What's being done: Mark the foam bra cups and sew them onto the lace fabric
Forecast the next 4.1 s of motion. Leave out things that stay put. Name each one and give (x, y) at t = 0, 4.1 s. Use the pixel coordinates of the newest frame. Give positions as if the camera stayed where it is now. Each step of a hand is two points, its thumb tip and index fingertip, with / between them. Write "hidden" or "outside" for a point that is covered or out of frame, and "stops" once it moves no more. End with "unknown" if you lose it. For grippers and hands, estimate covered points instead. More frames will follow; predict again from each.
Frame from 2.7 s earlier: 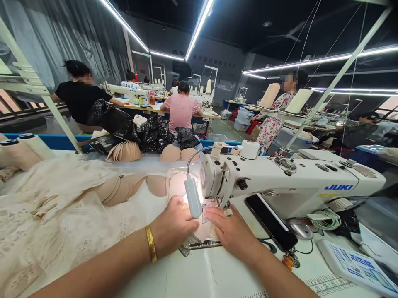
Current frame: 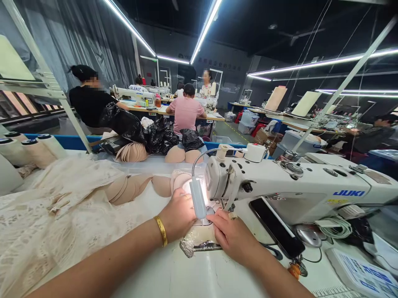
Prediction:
foam bra cup with cream lace: (187, 192) (20, 267)
metal scissors: (207, 247) (217, 260)
right hand: (219, 226)/(207, 224) (240, 266)/(235, 256)

